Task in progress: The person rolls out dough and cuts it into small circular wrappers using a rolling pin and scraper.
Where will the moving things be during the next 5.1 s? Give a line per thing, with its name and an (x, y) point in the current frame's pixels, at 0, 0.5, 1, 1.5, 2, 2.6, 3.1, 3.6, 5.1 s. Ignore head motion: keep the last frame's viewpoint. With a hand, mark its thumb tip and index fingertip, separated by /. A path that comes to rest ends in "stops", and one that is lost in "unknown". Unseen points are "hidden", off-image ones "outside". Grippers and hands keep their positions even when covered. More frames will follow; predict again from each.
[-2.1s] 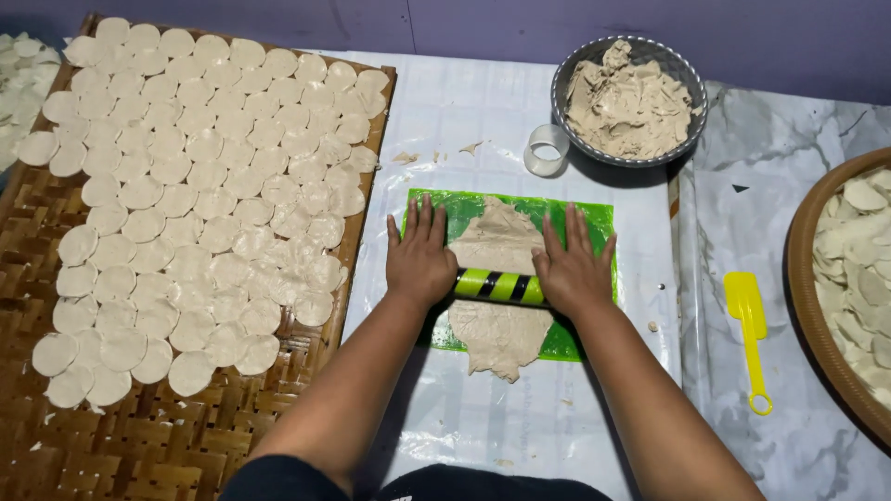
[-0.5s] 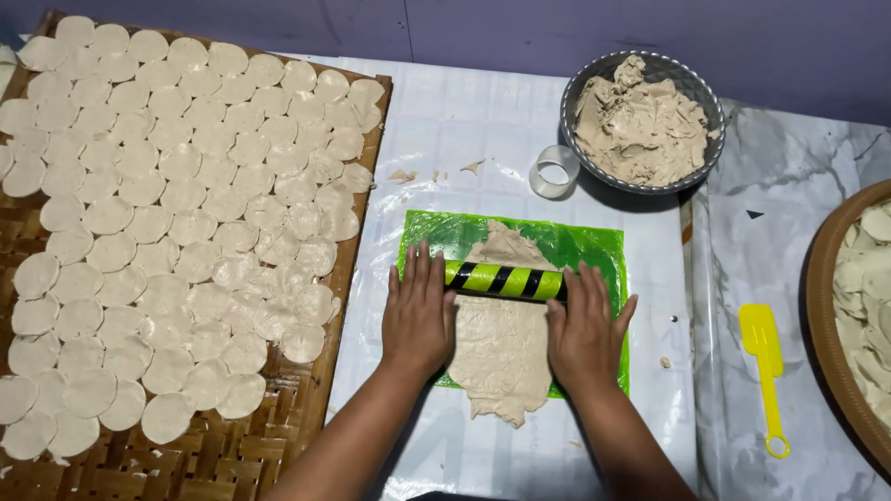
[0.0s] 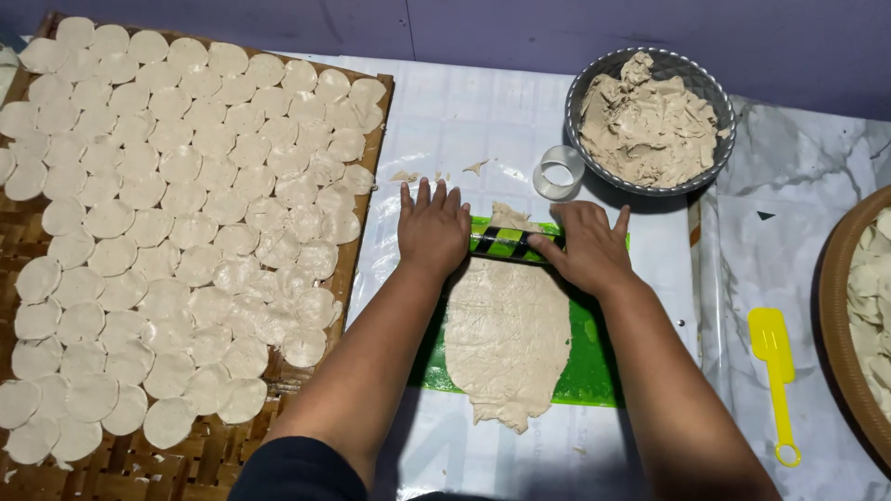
green and black striped rolling pin: (507, 244) (510, 266) (503, 261) (510, 253) (523, 260) (511, 211) (498, 281) (511, 224) (517, 369)
left hand: (465, 206)/(453, 189) (472, 284)/(463, 239) (467, 228)/(455, 199) (464, 228)/(450, 190) (469, 244)/(448, 201) (473, 171)/(451, 154) (464, 293)/(454, 251) (472, 179)/(460, 150) (480, 314)/(465, 264)
right hand: (540, 229)/(563, 204) (542, 302)/(550, 258) (541, 239)/(563, 215) (588, 195)/(581, 201) (650, 214)/(625, 238) (536, 223)/(558, 183) (538, 319)/(547, 282) (548, 183)/(565, 186) (550, 332)/(566, 291)

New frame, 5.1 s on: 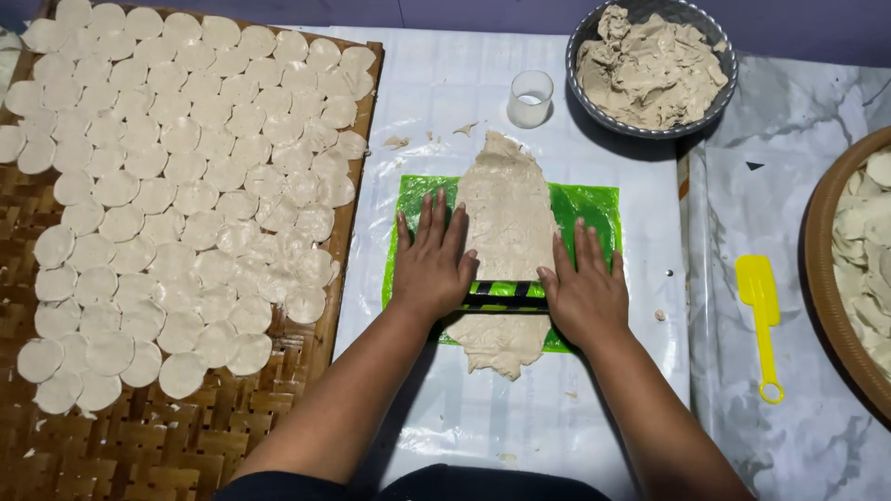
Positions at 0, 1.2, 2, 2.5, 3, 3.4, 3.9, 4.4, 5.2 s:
green and black striped rolling pin: (507, 296) (512, 339) (618, 260) (668, 230) stops
yellow plastic scraper: (760, 320) (760, 320) (760, 320) (762, 314) (733, 304) (488, 357) (579, 357) (554, 197) (624, 177)
left hand: (473, 253)/(458, 207) (432, 345)/(452, 312) (468, 406)/(464, 361) (474, 420)/(479, 387) (473, 427)/(483, 404) (472, 432)/(482, 409) (472, 427)/(482, 408) (470, 428)/(481, 407) (468, 416)/(479, 394)
right hand: (541, 270)/(556, 233) (586, 367)/(586, 327) (610, 343)/(642, 318) (710, 306)/(745, 293) (727, 347)/(738, 326) (499, 383)/(505, 376) (602, 377)/(594, 368) (564, 216)/(558, 208) (613, 177)/(618, 176)

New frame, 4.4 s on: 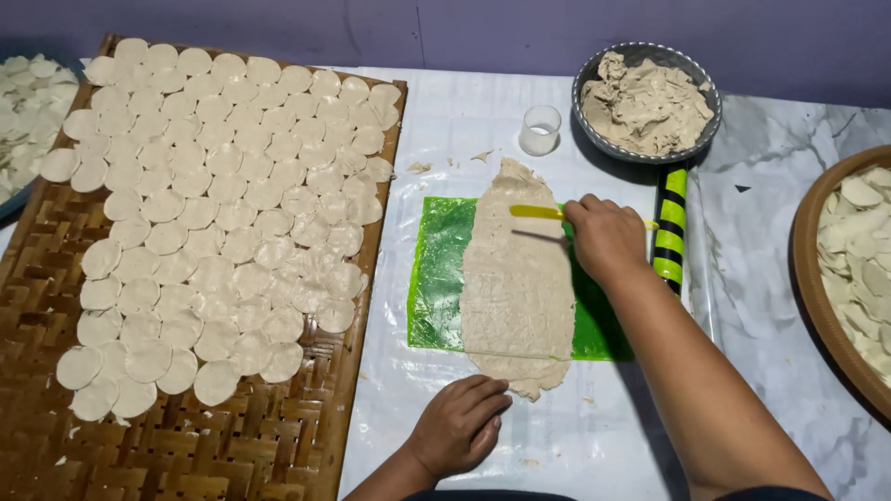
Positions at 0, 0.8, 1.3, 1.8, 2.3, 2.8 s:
yellow plastic scraper: (562, 214) (619, 194) (551, 180) (498, 241) (610, 356) (541, 404)
triangular dough scrap: hidden (519, 181) (507, 176) (456, 271) stops
ragged dough scrap: (523, 374) (523, 374) (523, 374) (523, 374) (523, 374) (497, 387)
left hand: (495, 422)/(506, 401) (493, 413)/(502, 392) (490, 411)/(500, 390) (489, 413)/(499, 391) (488, 416)/(497, 393) (466, 394)/(466, 389)
right hand: (575, 227)/(570, 220) (616, 195)/(619, 196) (554, 181)/(560, 192) (501, 245)/(506, 245) (602, 358)/(621, 363) (533, 403)/(549, 403)

